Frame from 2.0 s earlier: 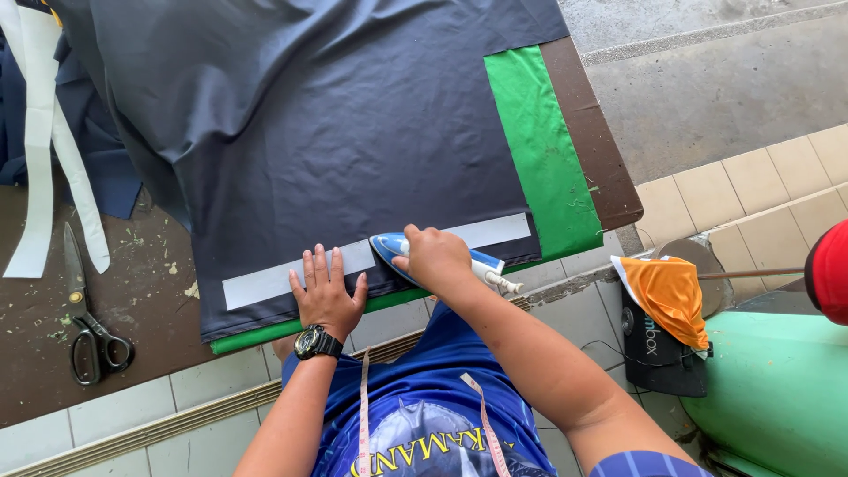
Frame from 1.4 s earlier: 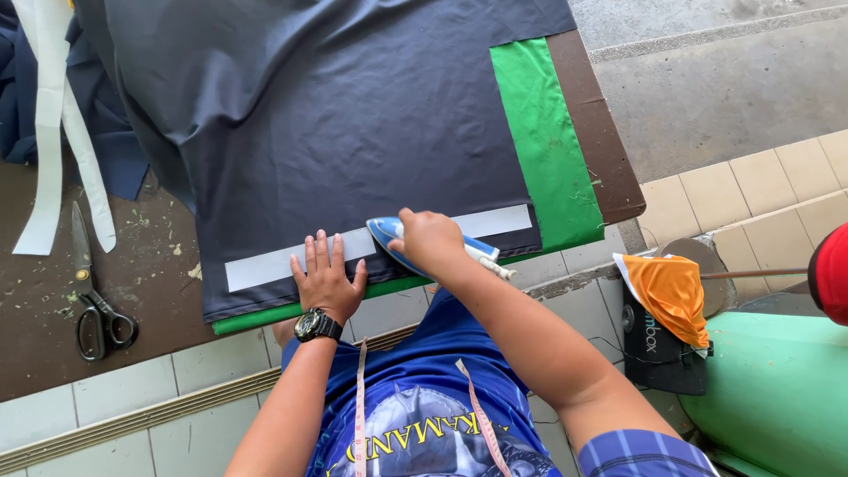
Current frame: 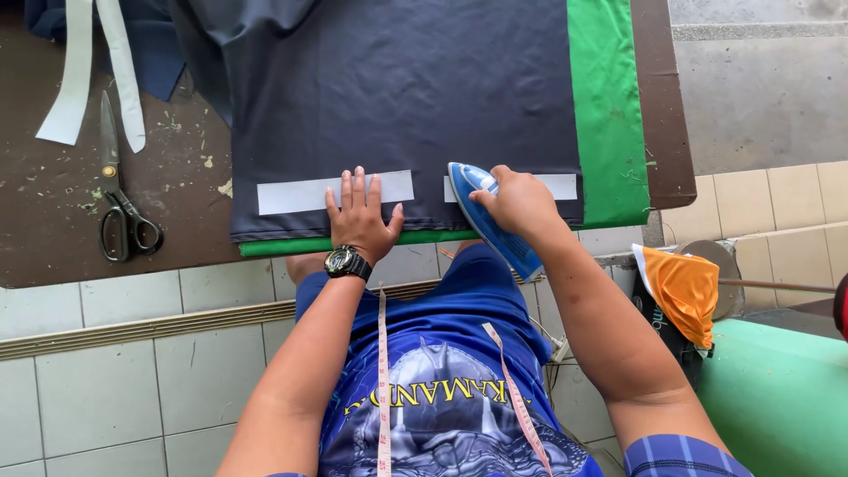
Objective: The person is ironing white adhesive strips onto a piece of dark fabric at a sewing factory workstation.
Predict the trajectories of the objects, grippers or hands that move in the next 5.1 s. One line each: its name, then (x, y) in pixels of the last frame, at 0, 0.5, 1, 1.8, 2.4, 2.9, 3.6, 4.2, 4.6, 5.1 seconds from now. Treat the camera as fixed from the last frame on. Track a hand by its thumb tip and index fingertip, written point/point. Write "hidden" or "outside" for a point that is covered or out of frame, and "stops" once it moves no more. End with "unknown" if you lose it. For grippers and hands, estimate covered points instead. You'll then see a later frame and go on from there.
blue and white clothes iron: (496, 219) (470, 186) (499, 217) (502, 202) (506, 181) (515, 216) (471, 202) (522, 203) (532, 199) (540, 184)
left hand: (400, 206)/(376, 176) (397, 207)/(374, 178) (462, 226)/(448, 182) (464, 229)/(451, 186) (461, 229)/(448, 200) (462, 231)/(449, 202) (437, 219)/(435, 202) (457, 229)/(456, 189) (465, 230)/(456, 189) (464, 233)/(452, 191)
right hand: (479, 190)/(497, 174) (448, 146)/(472, 139) (482, 182)/(502, 178) (485, 166)/(508, 163) (494, 140)/(514, 138) (502, 182)/(521, 177) (446, 167)/(466, 164) (509, 168)/(531, 161) (518, 165)/(539, 159) (532, 150)/(557, 146)

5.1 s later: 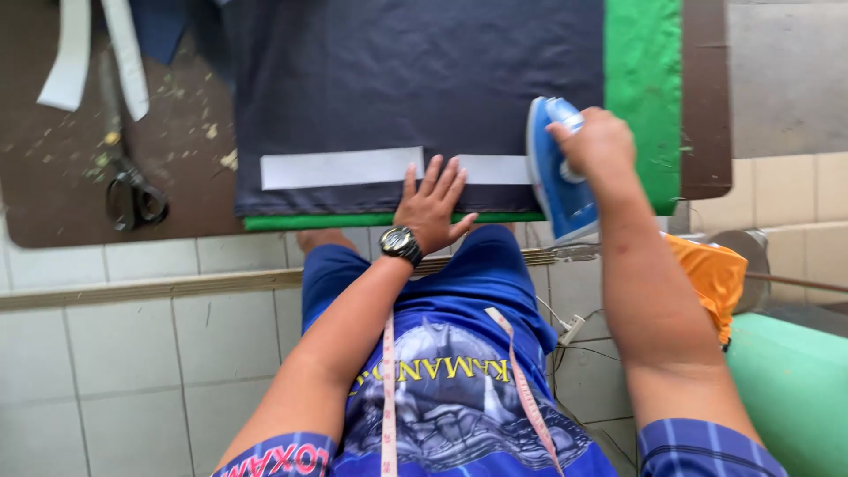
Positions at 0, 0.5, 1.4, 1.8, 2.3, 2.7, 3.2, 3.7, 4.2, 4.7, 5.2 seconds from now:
blue and white clothes iron: (562, 167) (595, 196) (619, 203) (629, 231) (630, 259) (551, 243) (431, 179) (427, 185) (371, 172) (311, 173) (335, 181)
left hand: (476, 216)/(465, 171) (474, 213)/(459, 172) (470, 212)/(456, 169) (461, 209)/(449, 166) (373, 181)/(346, 146) (316, 184)/(277, 155) (278, 180)/(230, 161) (263, 180)/(210, 159) (249, 187)/(216, 168) stops
right hand: (555, 130)/(584, 126) (588, 157)/(615, 155) (615, 163)/(642, 159) (623, 195)/(650, 191) (623, 220)/(650, 218) (534, 217)/(557, 200) (406, 154)/(429, 129) (404, 168)/(422, 143) (338, 166)/(350, 135) (274, 176)/(283, 144) (303, 192)/(310, 161)

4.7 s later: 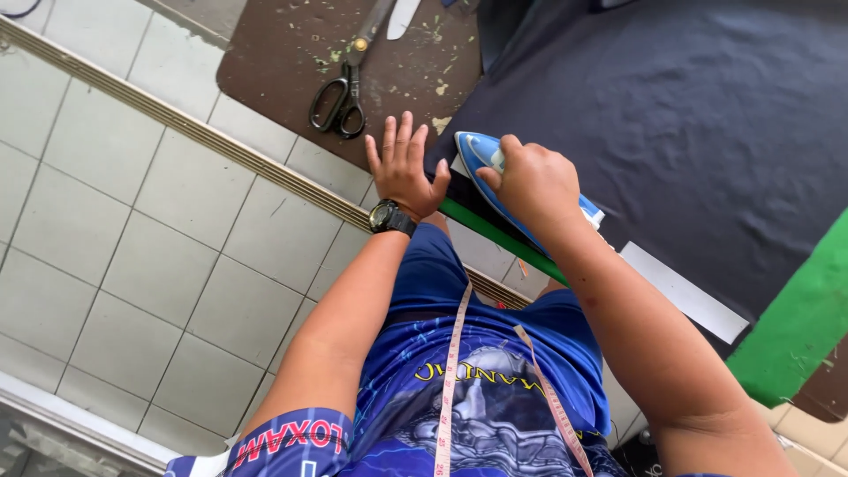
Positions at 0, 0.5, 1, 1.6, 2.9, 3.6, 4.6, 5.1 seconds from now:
blue and white clothes iron: (517, 189) (533, 211) (493, 175) (534, 213) (610, 245) (679, 310) (646, 275) (652, 284)
left hand: (443, 161)/(424, 126) (443, 163)/(425, 127) (430, 168)/(414, 123) (430, 170)/(420, 134) (518, 210)/(520, 162) (524, 208)/(502, 155) (468, 172)/(436, 130) (469, 173)/(437, 132)
right hand: (486, 173)/(508, 149) (497, 201)/(523, 179) (445, 165)/(469, 149) (488, 204)/(510, 189) (573, 219)/(599, 207) (646, 280)/(666, 259) (609, 253)/(635, 237) (615, 264)/(640, 247)

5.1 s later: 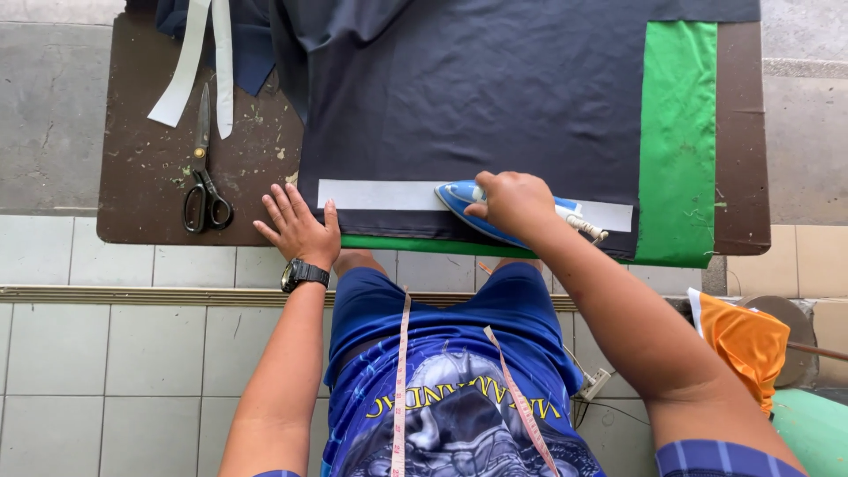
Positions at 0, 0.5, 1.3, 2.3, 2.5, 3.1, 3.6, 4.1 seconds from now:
blue and white clothes iron: (509, 211) (475, 196) (720, 241) (754, 224) (782, 231) (733, 196) (700, 191) (702, 193)
right hand: (470, 211)/(485, 188) (435, 194)/(448, 170) (716, 204)/(746, 199) (763, 179)/(792, 184) (791, 190)/(833, 195) (763, 147)/(755, 163) (739, 160)/(727, 175) (806, 167)/(796, 172)

